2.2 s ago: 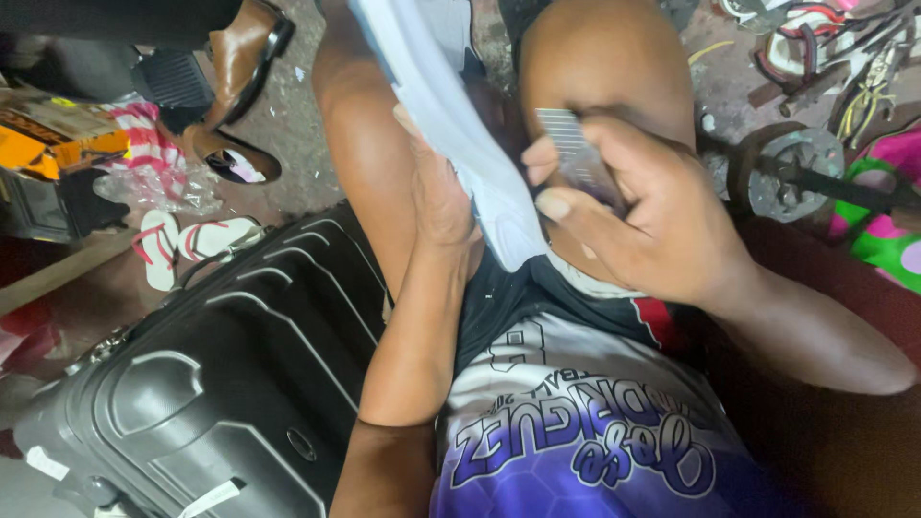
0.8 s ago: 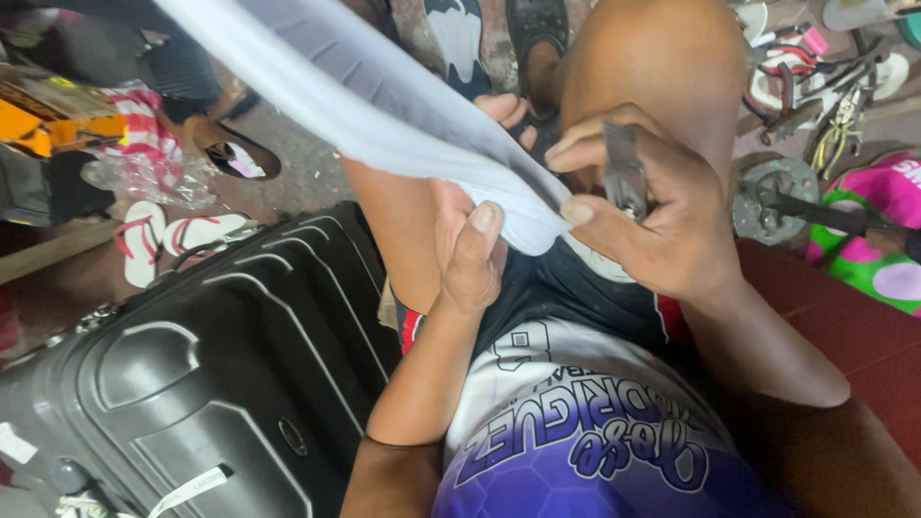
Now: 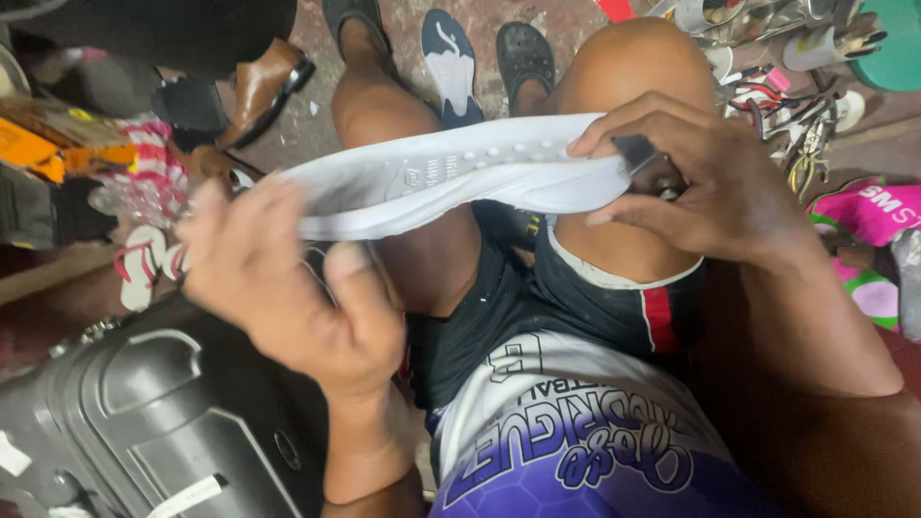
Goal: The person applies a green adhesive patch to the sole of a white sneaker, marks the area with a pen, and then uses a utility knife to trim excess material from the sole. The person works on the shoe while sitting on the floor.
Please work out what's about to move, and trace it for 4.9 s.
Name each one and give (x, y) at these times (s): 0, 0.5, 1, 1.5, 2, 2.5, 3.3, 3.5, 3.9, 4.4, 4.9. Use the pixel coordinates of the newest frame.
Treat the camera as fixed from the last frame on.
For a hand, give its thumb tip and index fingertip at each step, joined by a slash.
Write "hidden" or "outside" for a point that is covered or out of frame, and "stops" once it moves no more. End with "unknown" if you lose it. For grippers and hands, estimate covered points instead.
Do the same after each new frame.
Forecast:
white sneaker sole: (417, 181) (477, 186) (487, 194) (515, 198) (560, 221) (539, 241) (474, 230) (471, 232) (477, 228) stops
metal utility knife blade: (648, 167) (635, 145) (628, 159) (645, 106) (623, 130) (591, 158) (533, 228) (512, 232) (508, 230) (517, 225) (515, 225)
left hand: (367, 244)/(300, 191) (502, 214)/(487, 179) (501, 198)/(495, 193) (503, 192)/(503, 187) (546, 236)/(534, 216) (526, 235)/(486, 156) (428, 216)/(419, 149) (425, 215)/(425, 146) (428, 218)/(431, 154) (442, 213)/(438, 149) (443, 215)/(433, 154)
right hand: (594, 224)/(589, 155) (605, 205)/(578, 142) (605, 215)/(573, 158) (573, 180)/(575, 62) (576, 179)/(554, 79) (529, 194)/(503, 117) (532, 240)/(524, 233) (511, 240)/(524, 251) (506, 242)/(525, 251) (514, 235)/(536, 242) (514, 235)/(531, 240)

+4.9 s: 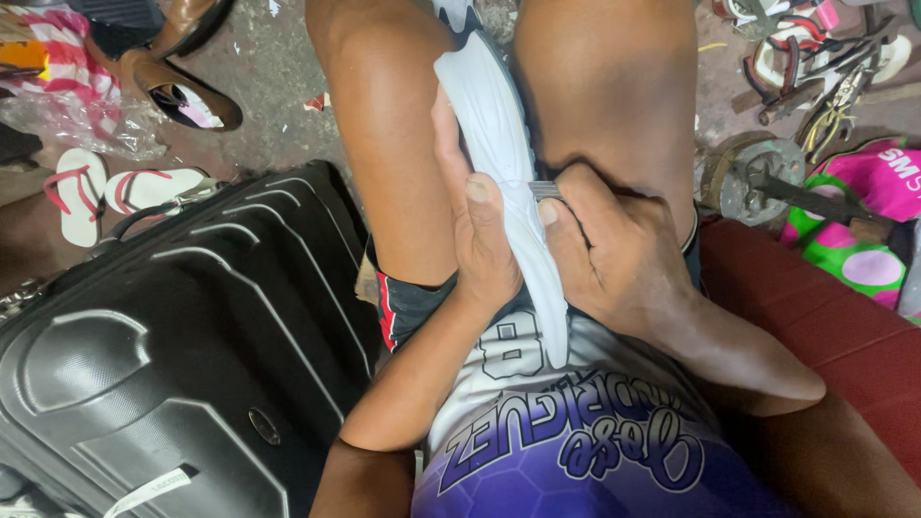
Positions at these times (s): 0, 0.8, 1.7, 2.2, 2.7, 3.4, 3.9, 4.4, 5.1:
white sneaker sole: (514, 190) (511, 188) (512, 189) (512, 193) (515, 191) (519, 188) (517, 200) (451, 259) (409, 254)
metal utility knife blade: (550, 191) (547, 190) (542, 195) (536, 210) (546, 194) (541, 195) (559, 208) (595, 226) (538, 188)
left hand: (472, 180)/(448, 88) (461, 180)/(445, 92) (469, 182)/(452, 106) (461, 178)/(451, 107) (470, 181)/(459, 105) (475, 173)/(465, 107) (533, 238)/(471, 124) (467, 287)/(446, 202) (438, 270)/(407, 268)
right hand: (548, 204)/(567, 211) (547, 204)/(563, 212) (538, 215)/(558, 212) (542, 229)/(557, 217) (547, 211)/(563, 211) (541, 208)/(552, 200) (563, 213)/(560, 209) (562, 224)/(559, 180) (480, 219)/(503, 144)

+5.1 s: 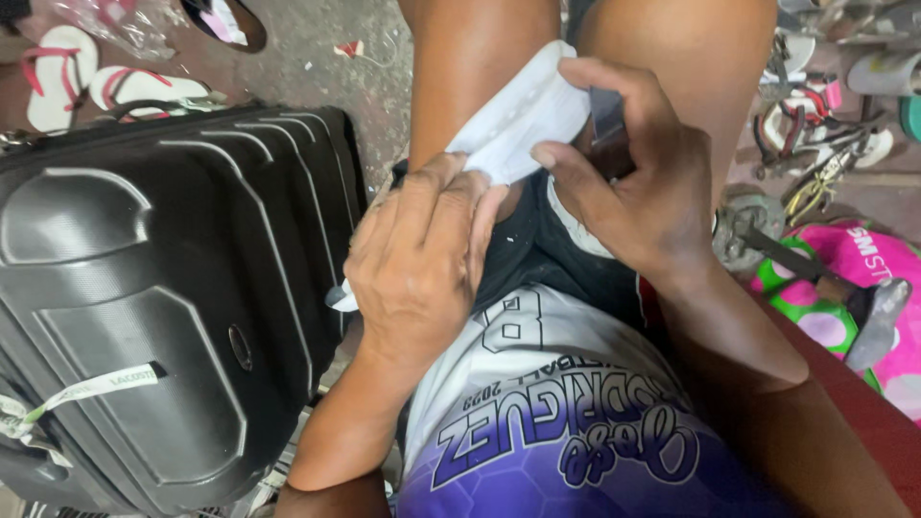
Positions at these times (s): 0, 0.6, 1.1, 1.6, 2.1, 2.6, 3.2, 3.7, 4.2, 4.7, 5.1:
white sneaker sole: (468, 170) (488, 128) (522, 128) (532, 127) (543, 122) (545, 125) (543, 125) (538, 129) (540, 133) (538, 127) (537, 126)
metal utility knife blade: (609, 132) (628, 102) (580, 174) (590, 149) (585, 167) (583, 177) (580, 176) (574, 181) (574, 184) (568, 182) (566, 180)
left hand: (498, 188)/(472, 175) (512, 152)/(493, 134) (520, 161)/(504, 141) (569, 140)/(519, 105) (556, 139)/(533, 119) (549, 143)/(529, 125) (551, 144)/(529, 129) (542, 150)/(528, 130) (546, 151)/(520, 138) (534, 150)/(521, 143) (534, 152)/(521, 145)
right hand: (542, 154)/(585, 82) (615, 99)/(625, 72) (573, 193)/(612, 162) (590, 159)/(616, 136) (578, 178)/(610, 152) (573, 182)/(600, 158) (571, 186)/(593, 162) (567, 195)/(588, 170) (566, 192)/(584, 166) (563, 191)/(582, 171) (560, 188)/(573, 166)

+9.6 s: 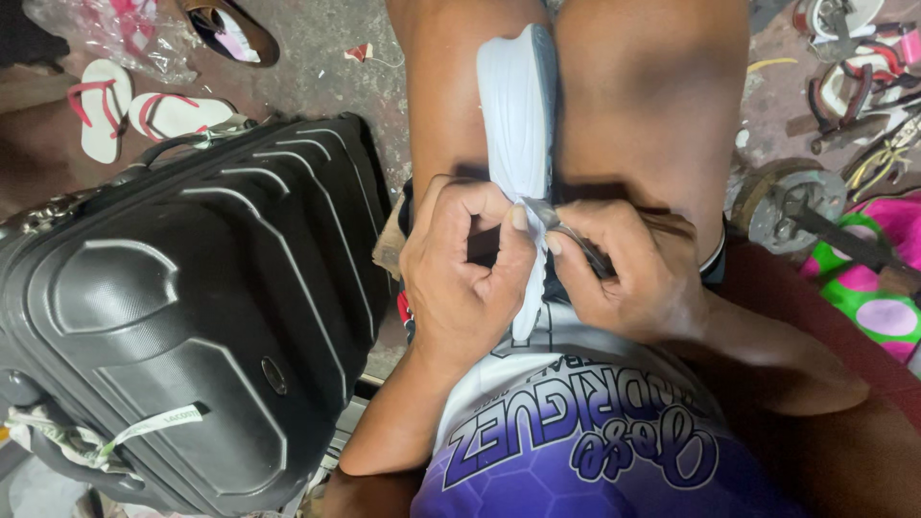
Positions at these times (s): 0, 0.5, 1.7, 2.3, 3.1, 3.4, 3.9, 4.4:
metal utility knife blade: (561, 226) (562, 227) (563, 228) (563, 227) (556, 223) (576, 222) (608, 225) (591, 211)
left hand: (521, 209)/(501, 209) (524, 207)/(508, 209) (532, 211)/(510, 212) (538, 212)/(508, 214) (523, 207)/(499, 211) (527, 233)/(495, 220) (513, 229)/(507, 213) (532, 231)/(519, 223)
right hand: (553, 242)/(569, 220) (555, 236)/(569, 220) (557, 238)/(572, 218) (560, 240)/(577, 219) (551, 237)/(570, 216) (566, 234)/(586, 203) (554, 232)/(586, 192) (552, 206)/(576, 200)

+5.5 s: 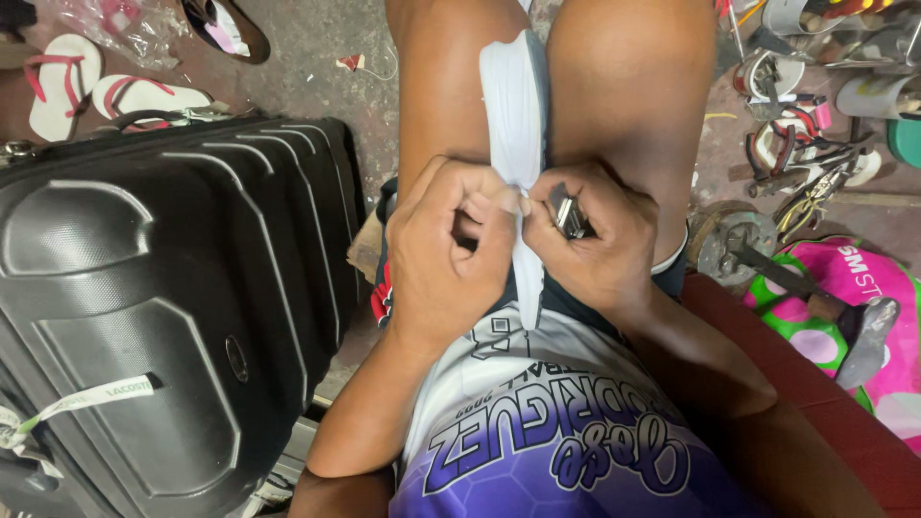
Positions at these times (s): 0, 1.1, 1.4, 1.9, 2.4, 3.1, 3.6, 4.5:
metal utility knife blade: (567, 213) (547, 201) (541, 206) (545, 207) (550, 214) stops
left hand: (510, 194)/(503, 195) (499, 190)/(483, 192) (498, 191)/(483, 190) (506, 189)/(492, 184) (508, 193)/(488, 195) stops
right hand: (531, 198)/(545, 189) (545, 217)/(558, 193) (546, 229)/(556, 210) (545, 223)/(555, 200) (543, 225)/(559, 205) (543, 232)/(554, 207) (546, 230)/(559, 204) (545, 234)/(557, 212)

